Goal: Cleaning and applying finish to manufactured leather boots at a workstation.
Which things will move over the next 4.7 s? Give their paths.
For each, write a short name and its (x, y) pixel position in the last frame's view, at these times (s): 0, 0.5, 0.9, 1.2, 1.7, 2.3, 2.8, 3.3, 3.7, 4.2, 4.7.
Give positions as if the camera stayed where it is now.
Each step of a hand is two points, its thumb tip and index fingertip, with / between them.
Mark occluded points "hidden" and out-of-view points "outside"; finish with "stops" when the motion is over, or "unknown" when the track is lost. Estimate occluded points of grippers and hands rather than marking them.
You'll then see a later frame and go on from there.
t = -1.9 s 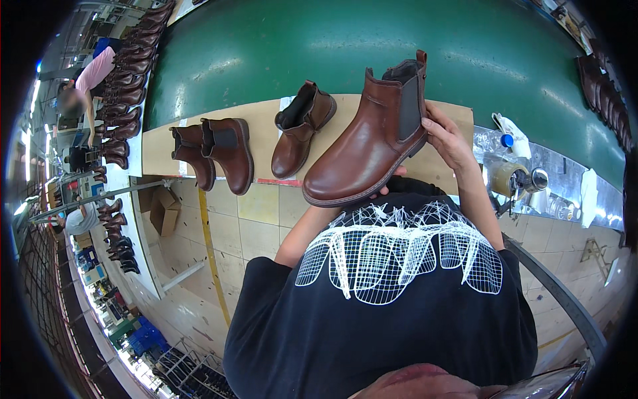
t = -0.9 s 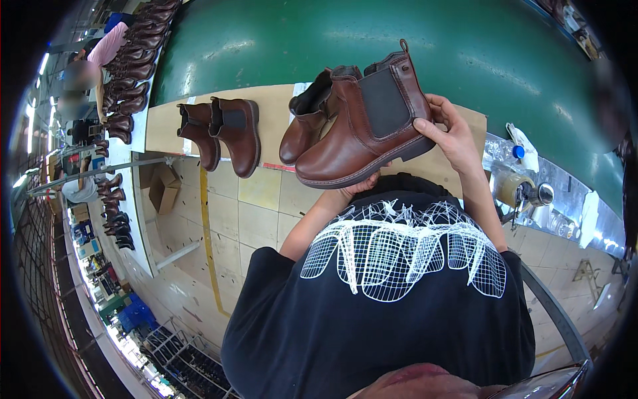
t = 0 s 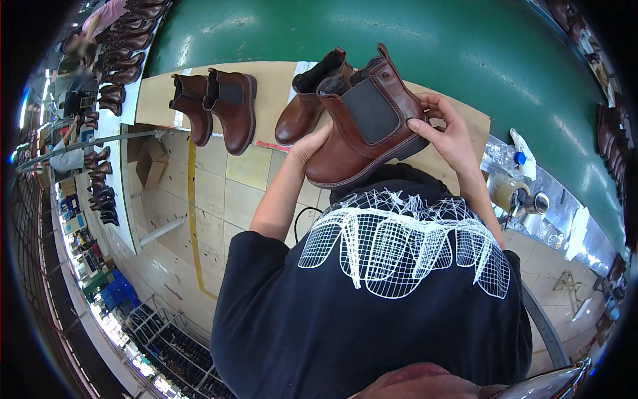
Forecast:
brown leather ankle boot: (367, 128) (369, 126) (356, 123) (358, 108) stops
brown leather ankle boot: (307, 102) (307, 102) (307, 102) (314, 95) (292, 54) (467, 72) (472, 106) (445, 90) (450, 98) (471, 110) (493, 136)
left hand: (334, 118)/(354, 119) (342, 121)/(352, 123) (341, 133)/(329, 124) (313, 131)/(289, 102) (324, 119)/(302, 93) (438, 147)/(421, 85) (432, 106)/(436, 93) (421, 112)/(412, 81) (422, 123)/(415, 91) (438, 142)/(440, 106) (460, 138)/(464, 124)
right hand: (412, 122)/(417, 101) (419, 111)/(424, 91) (429, 116)/(428, 101) (430, 114)/(429, 100) (431, 118)/(426, 98) (449, 120)/(474, 82) (491, 154)/(460, 112) (464, 129)/(451, 117) (468, 134)/(455, 119) (488, 166)/(489, 151) (492, 218)/(493, 206)

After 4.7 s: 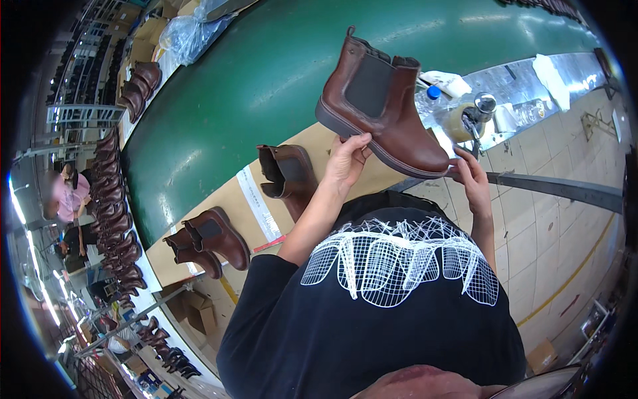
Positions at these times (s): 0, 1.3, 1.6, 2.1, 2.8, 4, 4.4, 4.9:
brown leather ankle boot: (381, 112) (364, 128) (370, 138) (371, 150) (373, 155) (367, 158) (369, 164) (367, 166)
small brown rubbing block: (425, 140) (425, 140) (425, 140) hidden hidden (419, 140) (394, 131) (376, 144)
left hand: (366, 137)/(363, 121) (361, 130)/(371, 120) (348, 124)/(364, 112) (345, 132)/(354, 116) (354, 136)/(348, 133) (360, 113)/(361, 117) (369, 118)/(370, 125) (377, 116)/(367, 127)
right hand: (460, 161)/(455, 150) (415, 155)/(406, 125) (406, 139)/(426, 88) (394, 131)/(407, 99) (379, 108)/(377, 102) (420, 148)/(424, 136) (402, 141)/(399, 126) (397, 150)/(383, 136)

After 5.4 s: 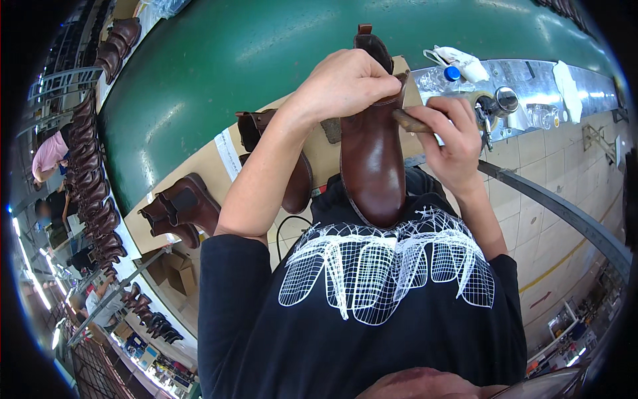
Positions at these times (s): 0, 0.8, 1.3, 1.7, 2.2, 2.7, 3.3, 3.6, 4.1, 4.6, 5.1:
brown leather ankle boot: (373, 145) (373, 146) (375, 147) (375, 145) (372, 145) (377, 133) (357, 135) (363, 141) (375, 139) (396, 106) (399, 102)
small brown rubbing block: (412, 122) (412, 124) (402, 128) (401, 124) (418, 119) (430, 117) (429, 111) hidden hidden hidden hidden
left hand: (392, 86)/(375, 95) (396, 89)/(379, 98) (397, 91)/(385, 99) (393, 89)/(379, 99) (390, 86)/(378, 98) (372, 69)/(372, 84) (348, 79)/(351, 88) (357, 95)/(359, 100) (353, 85)/(360, 71) (299, 103)/(344, 97) (305, 102)/(347, 96)
right hand: (426, 128)/(415, 109) (424, 129)/(414, 112) (422, 131)/(410, 115) (421, 130)/(410, 114) (425, 128)/(416, 112) (430, 119)/(437, 105) (424, 115)/(433, 94) (417, 115)/(412, 79) (416, 133)/(412, 109) (443, 115)/(451, 88) (446, 112)/(454, 84)

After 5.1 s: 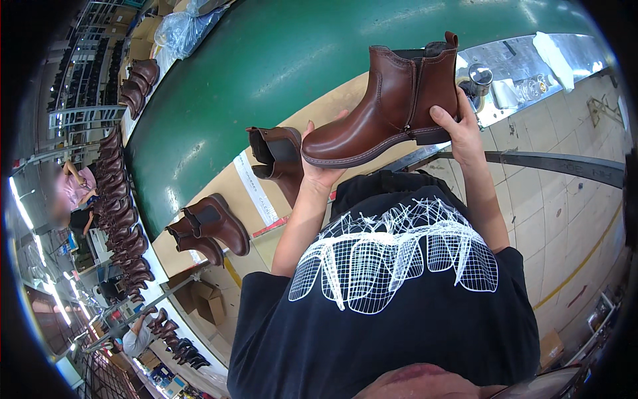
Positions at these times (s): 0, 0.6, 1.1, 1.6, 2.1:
brown leather ankle boot: (391, 110) (383, 126) (372, 132) (352, 126) (312, 138)
left hand: (309, 123)/(346, 113) (327, 148)/(358, 142) (330, 161)/(355, 151) (335, 160)/(347, 140) (308, 171)/(312, 151)
right hand: (433, 109)/(440, 83) (418, 114)/(419, 90) (410, 115)/(409, 99) (424, 112)/(422, 100) (410, 126)/(412, 114)

